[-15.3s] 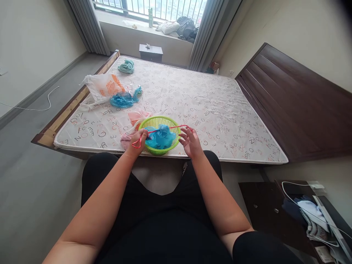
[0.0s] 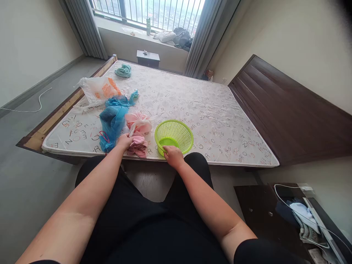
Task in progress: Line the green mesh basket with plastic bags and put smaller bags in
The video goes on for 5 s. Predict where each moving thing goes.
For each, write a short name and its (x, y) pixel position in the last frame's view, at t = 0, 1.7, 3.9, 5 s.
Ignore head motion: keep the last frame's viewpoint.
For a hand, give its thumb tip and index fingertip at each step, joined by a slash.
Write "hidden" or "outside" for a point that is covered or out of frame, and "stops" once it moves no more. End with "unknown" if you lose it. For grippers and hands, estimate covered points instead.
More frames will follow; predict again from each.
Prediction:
white plastic bag with orange print: (139, 123) (141, 168) (147, 163) (145, 155)
small red plastic bag: hidden hidden (147, 176) (145, 169)
left hand: (138, 137)/(135, 136) (140, 149)/(138, 151) unknown
right hand: (165, 153)/(162, 148) (148, 167)/(145, 150) (162, 150)/(163, 151) (165, 148)/(167, 148)

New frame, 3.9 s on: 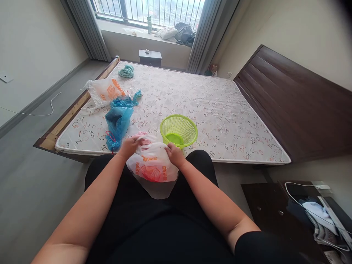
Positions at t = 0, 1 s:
white plastic bag with orange print: (151, 161) (149, 153)
small red plastic bag: (151, 173) (149, 166)

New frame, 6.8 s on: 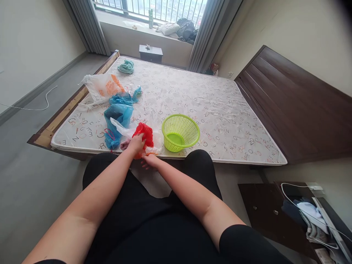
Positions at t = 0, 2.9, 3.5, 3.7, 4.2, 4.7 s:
blue plastic bag with red drawstring: (117, 122) (137, 159) (155, 170) (161, 165) (157, 165) (156, 170)
white plastic bag with orange print: (147, 142) (141, 141) stops
small red plastic bag: (144, 134) (151, 130) stops
left hand: (146, 141)/(146, 135) (172, 191)/(180, 191) (161, 160)/(158, 153) (162, 157)/(161, 151) (160, 153)/(158, 146) (161, 156)/(160, 149)

